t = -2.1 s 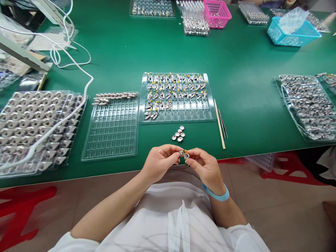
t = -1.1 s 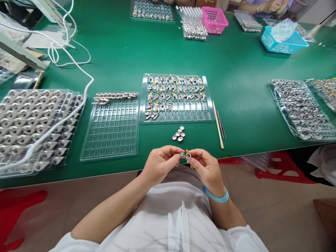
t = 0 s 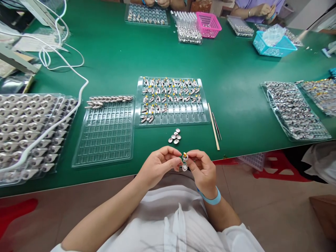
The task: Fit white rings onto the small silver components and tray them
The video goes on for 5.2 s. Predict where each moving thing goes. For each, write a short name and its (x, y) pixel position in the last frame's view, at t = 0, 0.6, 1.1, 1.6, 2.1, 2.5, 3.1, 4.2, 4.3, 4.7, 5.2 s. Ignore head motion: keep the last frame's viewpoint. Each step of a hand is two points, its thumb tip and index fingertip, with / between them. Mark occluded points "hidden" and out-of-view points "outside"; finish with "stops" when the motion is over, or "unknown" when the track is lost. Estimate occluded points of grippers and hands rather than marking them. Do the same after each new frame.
left hand: (183, 159)/(181, 157) (180, 160)/(181, 156) (181, 158)/(186, 152) (181, 160)/(189, 154) (182, 161)/(184, 155) (182, 163)/(188, 158) (184, 162)/(186, 158) (181, 163)/(184, 162) stops
right hand: (188, 160)/(188, 156) (189, 160)/(186, 155) (188, 162)/(186, 160) (189, 162)/(187, 162) (188, 160)/(187, 161) (186, 160)/(187, 162) (189, 160)/(186, 160) (185, 161)/(187, 164) stops

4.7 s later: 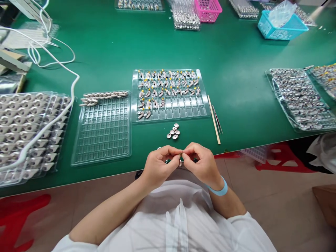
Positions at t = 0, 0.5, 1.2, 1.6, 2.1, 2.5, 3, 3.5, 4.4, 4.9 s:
small silver component with yellow tab: (181, 157) (181, 157) (179, 153) (182, 152) (183, 153) (183, 151) (182, 150) (182, 150) (180, 155) (180, 155)
left hand: (180, 158)/(182, 156) (180, 157)/(183, 156) (180, 149)/(181, 146) (181, 151)/(183, 148) (182, 150)/(183, 149) (182, 151)/(184, 150) (182, 153)/(184, 152) (183, 153)/(185, 152) (181, 156)/(186, 154) (180, 157)/(183, 153)
right hand: (184, 156)/(185, 158) (184, 156)/(186, 159) (180, 160)/(179, 156) (187, 154)/(185, 150) (186, 156)/(185, 151) (188, 153)/(184, 150) (185, 151)/(183, 148) (184, 151)/(183, 148) (184, 155)/(178, 152) (183, 156)/(179, 154)

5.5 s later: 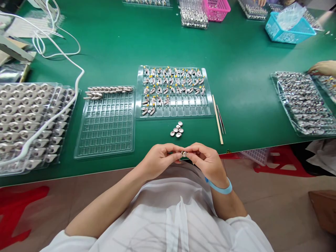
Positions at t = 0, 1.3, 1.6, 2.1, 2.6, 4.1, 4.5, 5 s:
left hand: (183, 155)/(186, 153) (186, 149)/(180, 156) (186, 151)/(185, 149) (180, 157)/(189, 156) (179, 157)/(187, 158) (179, 160)/(186, 160) stops
right hand: (188, 154)/(184, 151) (187, 157)/(184, 145) (188, 156)/(185, 147) (188, 157)/(181, 148) (188, 160)/(184, 153) stops

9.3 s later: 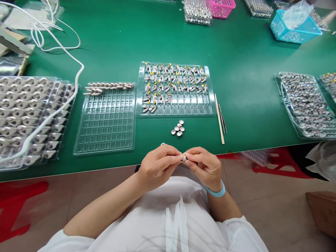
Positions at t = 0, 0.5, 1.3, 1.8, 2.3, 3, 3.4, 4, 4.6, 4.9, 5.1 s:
small silver component with yellow tab: (184, 158) (183, 156) (182, 153) (183, 151) (182, 155) (184, 155) (182, 158) (181, 161) (183, 163) (181, 162) (182, 159)
left hand: (179, 159)/(186, 161) (179, 157)/(185, 157) (178, 155)/(186, 151) (176, 155)/(188, 149) (181, 157)/(181, 153) (183, 158)/(182, 154) (182, 160)/(182, 156) (182, 163)/(182, 162) (185, 165)/(182, 164) (184, 163)/(181, 163) (184, 162)/(181, 161)
right hand: (187, 162)/(186, 159) (187, 160)/(184, 157) (183, 158)/(179, 149) (186, 155)/(180, 149) (187, 159)/(182, 149) (188, 159)/(184, 149) (187, 162)/(181, 150) (186, 166)/(182, 155) (187, 169)/(183, 156) (185, 167)/(182, 154) (186, 166)/(182, 153)

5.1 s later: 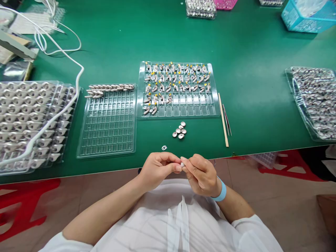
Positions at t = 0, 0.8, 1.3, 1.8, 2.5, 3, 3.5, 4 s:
small silver component with yellow tab: (183, 165) (184, 162) (183, 165) (185, 163) (184, 166) (186, 169) stops
left hand: (185, 167)/(182, 166) (184, 165)/(185, 162) (184, 168)/(184, 164) (185, 165)/(185, 162) (186, 168)/(184, 167) (187, 171)/(185, 168) (191, 171)/(187, 171) (189, 171)/(187, 171)

